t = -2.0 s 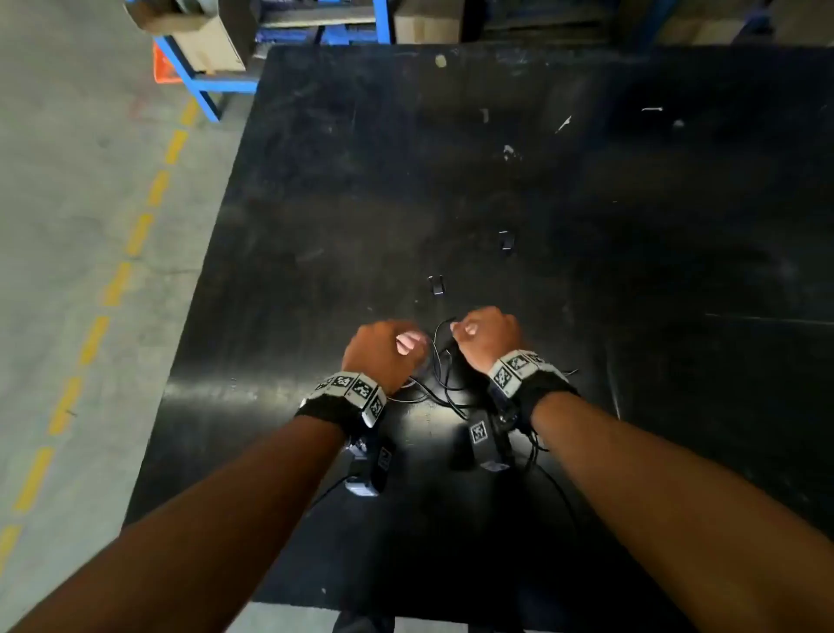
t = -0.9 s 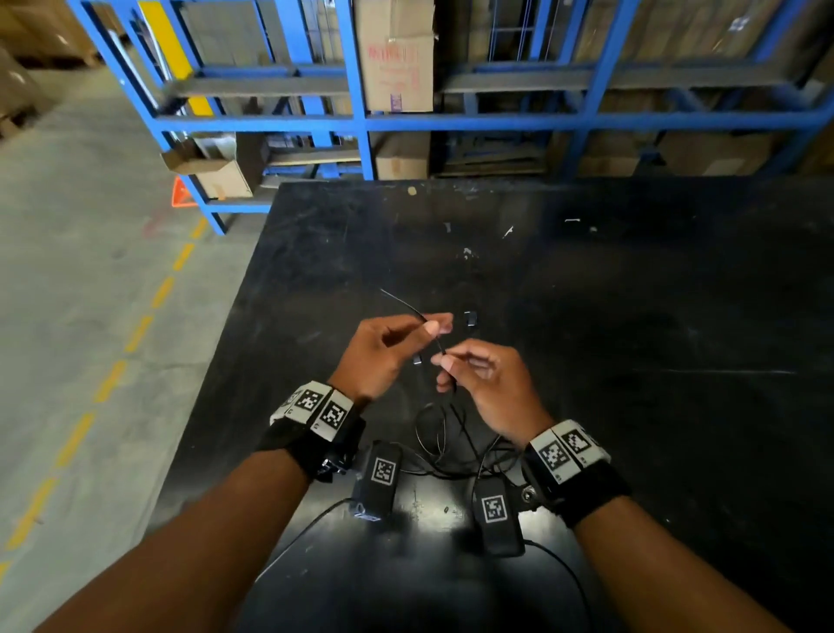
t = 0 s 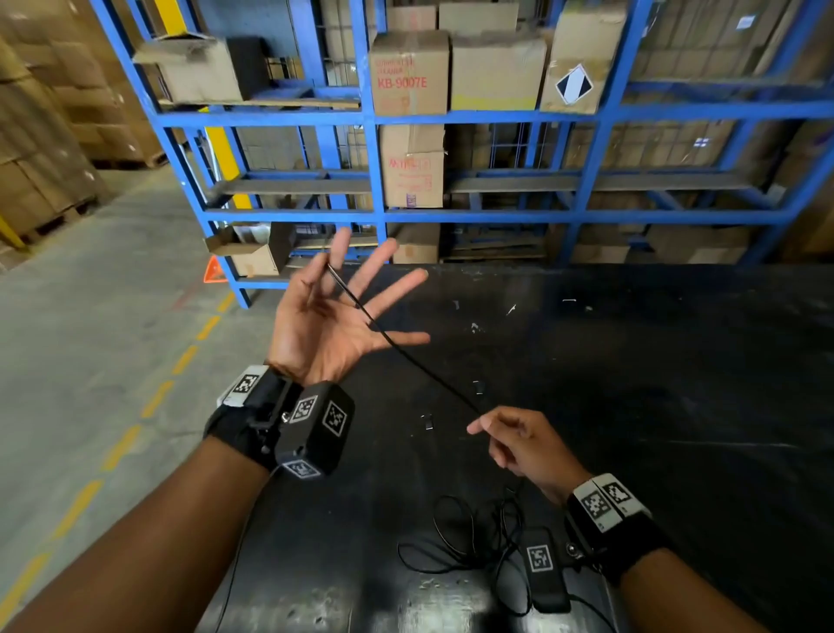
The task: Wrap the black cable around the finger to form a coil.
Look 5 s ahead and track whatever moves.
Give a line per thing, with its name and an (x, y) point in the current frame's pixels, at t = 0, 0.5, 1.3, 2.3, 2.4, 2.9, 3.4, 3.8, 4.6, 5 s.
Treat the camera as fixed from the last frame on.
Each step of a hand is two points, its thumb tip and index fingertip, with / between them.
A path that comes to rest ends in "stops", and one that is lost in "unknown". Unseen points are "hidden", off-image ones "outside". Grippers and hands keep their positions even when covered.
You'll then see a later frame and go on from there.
black cable: (469, 483) (464, 453) (406, 331) (393, 325) (382, 301) (444, 409) (420, 399) (358, 293) (411, 389) (377, 308)
left hand: (337, 260)/(365, 240) (452, 396)/(478, 395) (377, 258)/(422, 240) (362, 274)/(396, 258) (345, 247)/(378, 229) (441, 364)/(493, 363) (427, 364)/(450, 373) (326, 251)/(357, 232) (416, 351)/(442, 358) (350, 268)/(383, 252)
right hand: (487, 417)/(472, 431) (463, 354)/(465, 368) (478, 420)/(476, 455) (455, 404)/(430, 398) (452, 418)/(427, 413) (461, 372)/(451, 375) (443, 356)/(440, 368) (436, 412)/(414, 409) (437, 327)/(429, 346) (435, 391)/(405, 390)

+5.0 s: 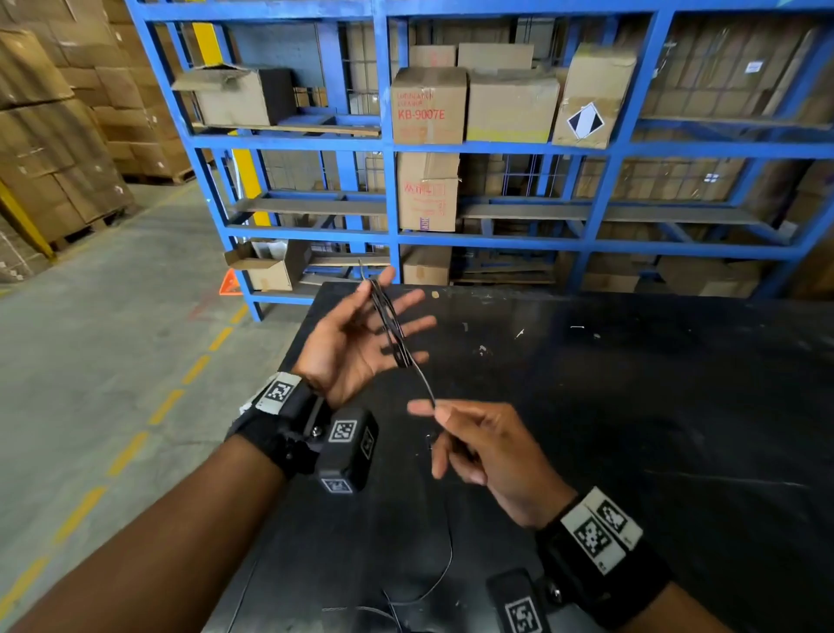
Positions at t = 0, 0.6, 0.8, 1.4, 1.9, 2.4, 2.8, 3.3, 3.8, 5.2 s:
black cable: (392, 326) (418, 453) (418, 459) (365, 333) (418, 432) (401, 370) (370, 312) (410, 419) (363, 360) (384, 346)
left hand: (369, 288)/(400, 274) (435, 417)/(472, 438) (434, 422)/(464, 441) (341, 293)/(378, 278) (426, 385)/(470, 390) (392, 335)/(427, 328) (346, 275)/(383, 258) (414, 378)/(453, 381) (353, 333)/(382, 323) (369, 313)/(399, 303)
right hand: (444, 407)/(415, 405) (471, 355)/(477, 384) (447, 351)/(461, 380) (438, 454)/(410, 468) (484, 348)/(484, 374) (453, 363)/(441, 384) (436, 431)/(414, 445) (448, 337)/(457, 365) (381, 389)/(371, 421) (444, 378)/(421, 394)

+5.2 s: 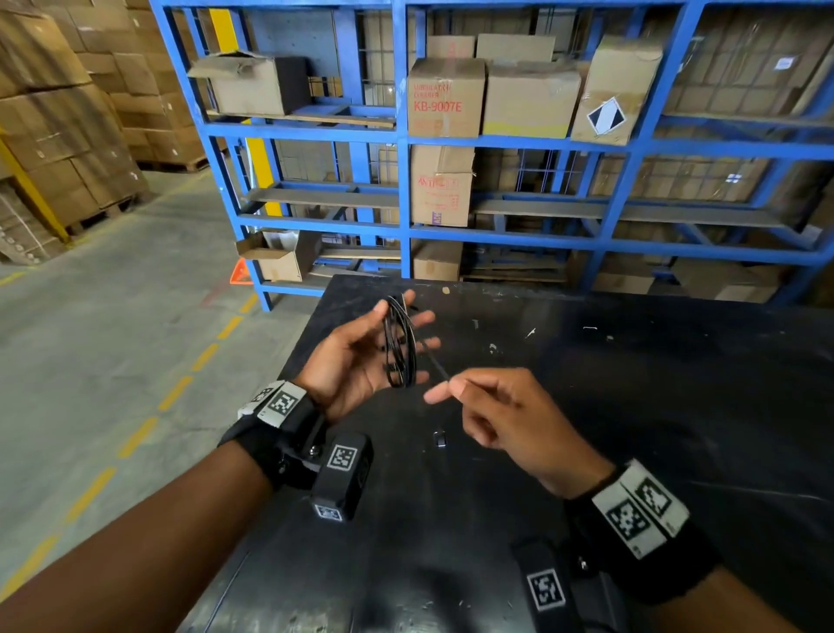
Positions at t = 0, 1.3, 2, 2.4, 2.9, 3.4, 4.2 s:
black cable: (399, 343) (413, 380) (393, 348) (399, 358) (413, 366) (425, 420) (448, 416)
left hand: (383, 309)/(414, 300) (402, 346)/(428, 342) (364, 321)/(397, 303) (372, 334)/(402, 318) (389, 339)/(419, 337) (445, 394)/(450, 397) (427, 360)/(418, 414)
right hand: (460, 379)/(436, 394) (447, 373)/(426, 366) (432, 393)/(446, 382) (440, 409)/(414, 396) (443, 410)/(417, 395) (461, 433)/(428, 424) (468, 389)/(470, 370)

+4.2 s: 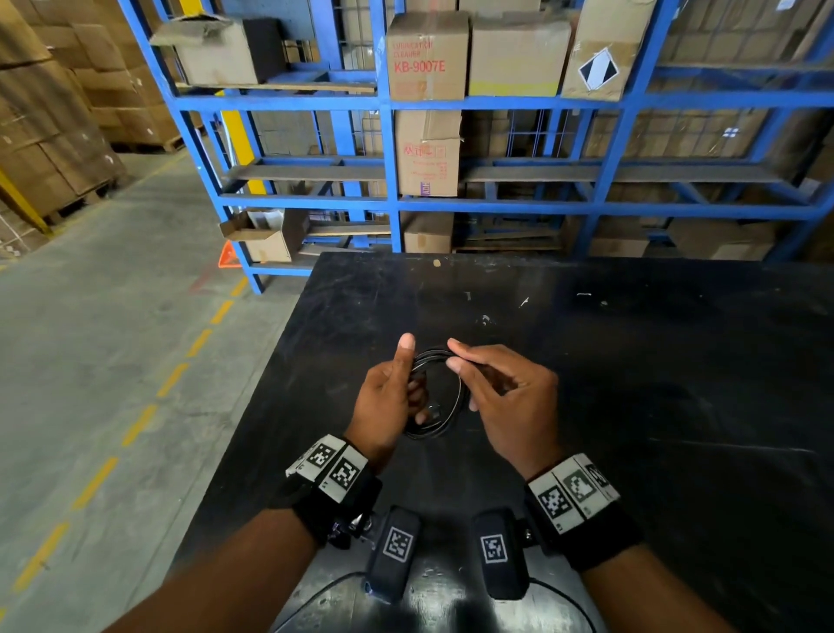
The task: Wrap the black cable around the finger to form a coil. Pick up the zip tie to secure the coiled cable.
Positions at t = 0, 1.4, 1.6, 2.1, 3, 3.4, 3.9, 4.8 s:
black cable: (434, 392) (398, 461) (374, 465) (366, 467) (403, 453) (411, 456) (412, 420) (431, 416)
small black tie strap: (433, 412) (433, 412) (433, 412) (437, 415) (432, 434) (442, 435) (449, 405) (468, 403)
left hand: (411, 335)/(404, 391) (389, 427)/(389, 438) (362, 434)/(363, 448) (356, 435)/(363, 437) (422, 431)/(420, 438) (431, 430)/(432, 440) (429, 398)/(429, 406) (457, 410)/(457, 409)
right hand: (454, 363)/(455, 343) (452, 418)/(445, 415) (449, 407)/(451, 414) (435, 417)/(440, 415) (437, 445)/(440, 433) (452, 437)/(449, 432) (469, 411)/(466, 422) (463, 401)/(471, 405)

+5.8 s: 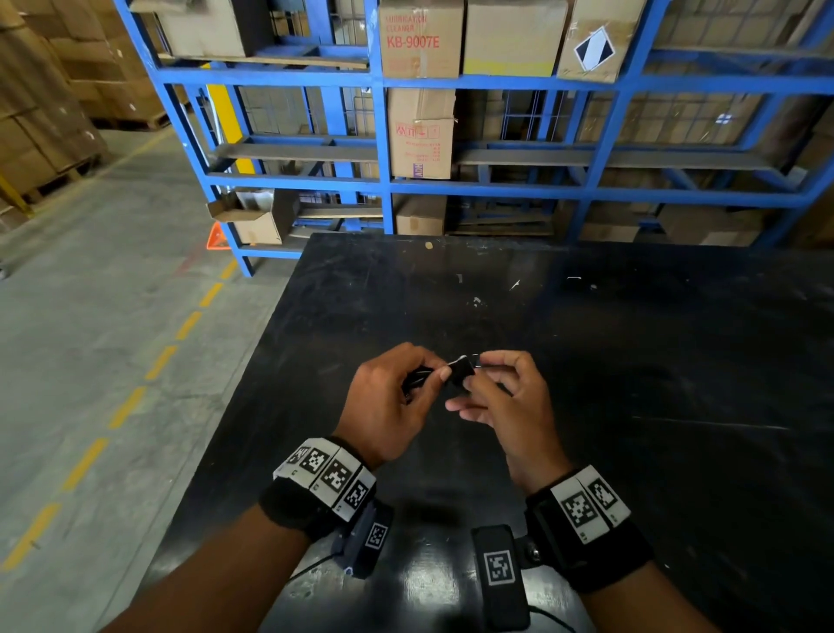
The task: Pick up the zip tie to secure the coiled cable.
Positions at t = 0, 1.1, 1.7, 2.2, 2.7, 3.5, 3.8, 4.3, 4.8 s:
black cable: (422, 380) (410, 360) (426, 366) (429, 366) (425, 386) (437, 408) (438, 413) (444, 410) (442, 355)
small black tie strap: (460, 371) (443, 403) (446, 342) (449, 334) (446, 335) (465, 361) (470, 367) (473, 364) (397, 319)
left hand: (443, 368)/(443, 371) (411, 327)/(405, 335) (437, 354)/(433, 357) (437, 346)/(441, 343) (429, 342)/(438, 346) (445, 365)/(454, 372) (452, 373)/(449, 385) (454, 371)/(452, 388) (396, 337)/(418, 339)
right hand: (471, 375)/(481, 360) (441, 396)/(441, 395) (431, 366)/(430, 355) (450, 364)/(462, 355) (449, 377)/(448, 356) (471, 368)/(476, 363) (470, 378)/(471, 350) (473, 368)/(478, 363) (465, 382)/(462, 369)

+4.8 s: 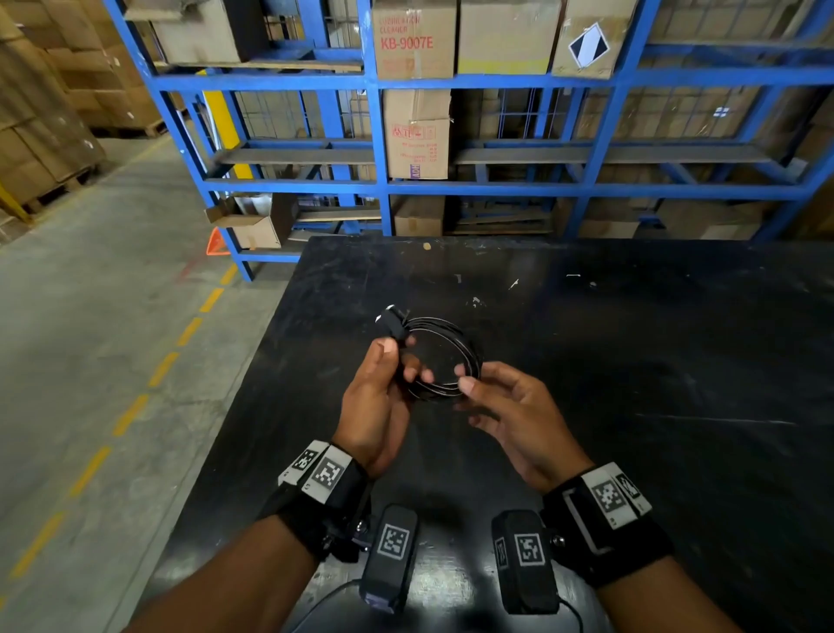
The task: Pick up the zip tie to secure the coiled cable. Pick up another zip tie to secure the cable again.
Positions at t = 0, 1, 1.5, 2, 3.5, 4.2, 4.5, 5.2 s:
black cable: (438, 358) (446, 435) (412, 417) (395, 425) (415, 379) (427, 362) (420, 370) (418, 386)
small black tie strap: (392, 322) (427, 482) (406, 454) (399, 459) (408, 420) (412, 399) hidden hidden
small black tie strap: (477, 360) (477, 360) (477, 360) (477, 360) (410, 342) (419, 327) (423, 339) (423, 367)
left hand: (391, 341)/(413, 343) (437, 385)/(441, 397) (394, 391)/(401, 397) (376, 403)/(383, 405) (388, 343)/(395, 356) (403, 331)/(413, 330) (410, 341)/(416, 340) (410, 355)/(422, 358)
right hand: (462, 385)/(458, 371) (462, 408)/(469, 399) (492, 373)/(493, 372) (478, 360)/(474, 361) (419, 385)/(418, 369) (441, 372)/(432, 358) (447, 359)/(451, 355) (445, 382)/(440, 365)

